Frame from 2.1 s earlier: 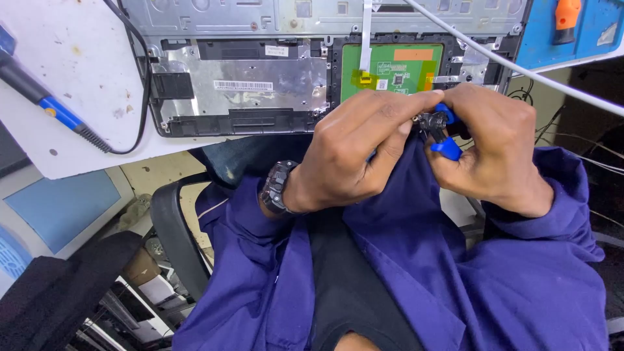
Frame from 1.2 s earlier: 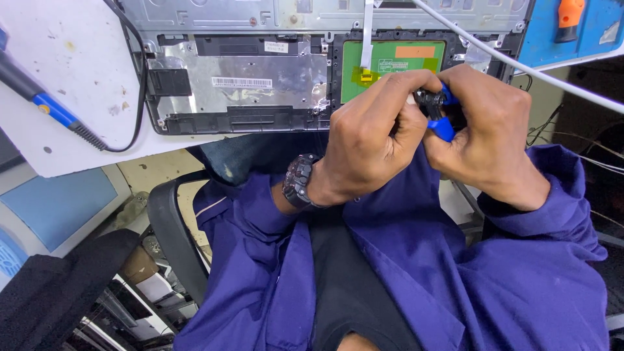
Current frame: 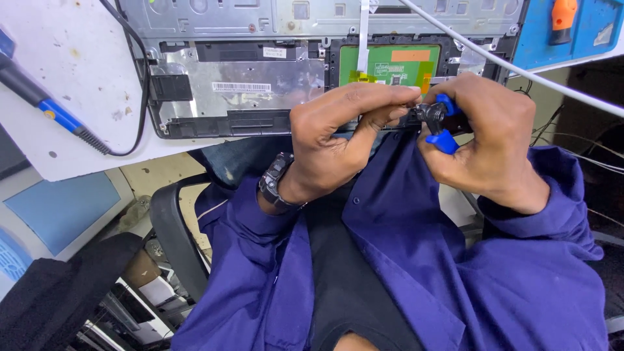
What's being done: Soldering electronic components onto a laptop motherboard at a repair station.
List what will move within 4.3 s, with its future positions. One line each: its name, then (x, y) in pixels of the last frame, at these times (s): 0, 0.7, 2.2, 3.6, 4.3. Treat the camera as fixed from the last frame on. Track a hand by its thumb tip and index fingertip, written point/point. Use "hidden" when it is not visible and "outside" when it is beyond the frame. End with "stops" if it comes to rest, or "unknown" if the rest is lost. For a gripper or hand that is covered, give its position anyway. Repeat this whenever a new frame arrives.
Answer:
tiny metal component: (411, 107) (420, 106) (407, 113) (414, 118) (415, 120)
left hand: (400, 103)/(411, 95) (401, 107)/(413, 104) (400, 117)/(386, 94) (404, 117)/(408, 110) (411, 121)/(413, 108)
right hand: (434, 129)/(428, 101) (436, 120)/(430, 91) (433, 129)/(426, 93) (436, 124)/(433, 89) (437, 119)/(427, 98)

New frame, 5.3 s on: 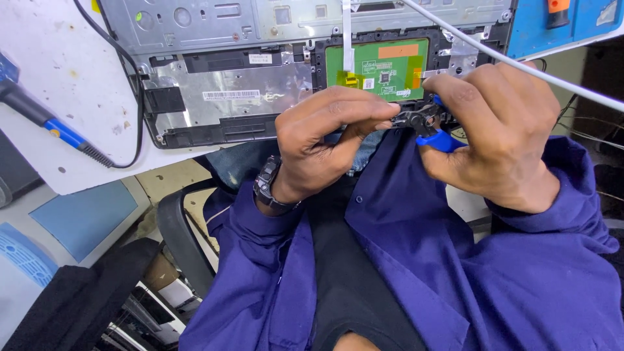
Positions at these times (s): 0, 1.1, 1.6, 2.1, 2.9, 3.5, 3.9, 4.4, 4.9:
left hand: (389, 115)/(391, 110) (375, 112)/(388, 115) (377, 112)/(388, 116) (383, 120)/(385, 118) (380, 111)/(383, 118) (378, 111)/(384, 118) (379, 113)/(384, 121) (386, 121)/(386, 116) (389, 122)/(388, 119)
right hand: (430, 125)/(431, 82) (427, 124)/(430, 89) (417, 127)/(431, 89) (419, 125)/(429, 94) (418, 126)/(427, 91) (427, 123)/(433, 100) (438, 128)/(432, 110) (423, 121)/(429, 98) (424, 115)/(430, 93)

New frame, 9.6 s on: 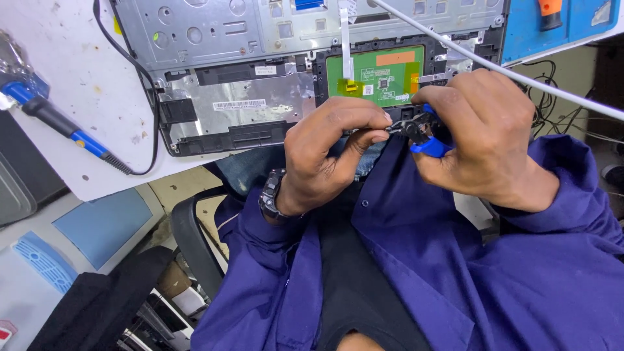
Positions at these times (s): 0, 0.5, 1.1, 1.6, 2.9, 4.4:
blue-handled cutting pliers: (420, 132) (420, 131) (422, 136) (422, 136) (424, 140) (424, 145)
tiny metal component: (390, 129) (389, 129) (390, 130) (390, 131) (391, 136) (395, 144)
left hand: (383, 133)/(385, 123) (387, 131)/(381, 126) (387, 130)/(381, 123) (386, 130)/(382, 124) (385, 137)/(385, 131) (388, 143)/(388, 136)
right hand: (423, 123)/(422, 97) (421, 122)/(423, 95) (419, 128)/(422, 99) (421, 130)/(424, 97) (419, 131)/(420, 100) (426, 138)/(415, 112)

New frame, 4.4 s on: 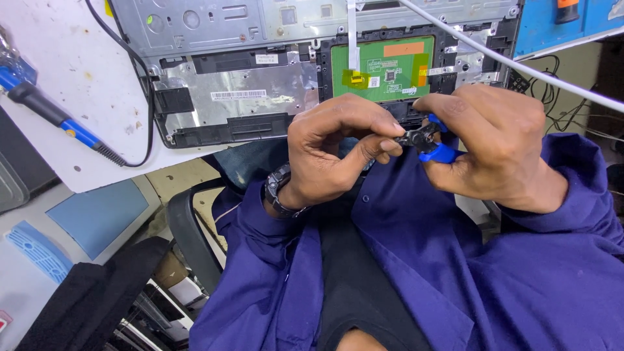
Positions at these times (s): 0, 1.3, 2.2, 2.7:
blue-handled cutting pliers: (431, 140) (426, 144) (426, 157) (427, 160)
tiny metal component: (403, 139) (403, 138) (408, 147) (407, 151)
right hand: (432, 133)/(423, 105) (425, 145)/(409, 126) (423, 164)/(410, 145) (424, 167)/(409, 151)

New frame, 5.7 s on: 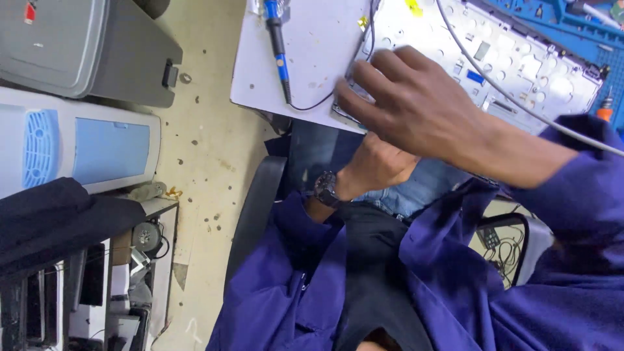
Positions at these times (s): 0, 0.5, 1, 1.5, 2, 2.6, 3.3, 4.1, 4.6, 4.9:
blue and black soldering iron: (276, 37) (276, 33) (367, 55) (557, 92) (574, 122) (611, 153) (573, 181) (566, 182) (547, 186) (536, 187)
left hand: (426, 145)/(427, 146) (422, 143)/(429, 141) (424, 145)/(427, 142) (428, 143)/(429, 139) (334, 52)/(339, 47) (495, 198)/(509, 147) (546, 186)/(552, 133) (547, 189)/(537, 98) (536, 199)/(522, 107) (533, 193)/(515, 114)
right hand: (360, 93)/(341, 82) (284, 39)/(266, 27) (373, 63)/(362, 54) (547, 100)/(581, 109) (568, 125)/(557, 137) outside/(605, 148) (571, 191)/(581, 171) (576, 190)/(557, 164) (545, 195)/(533, 158) (538, 198)/(521, 164)

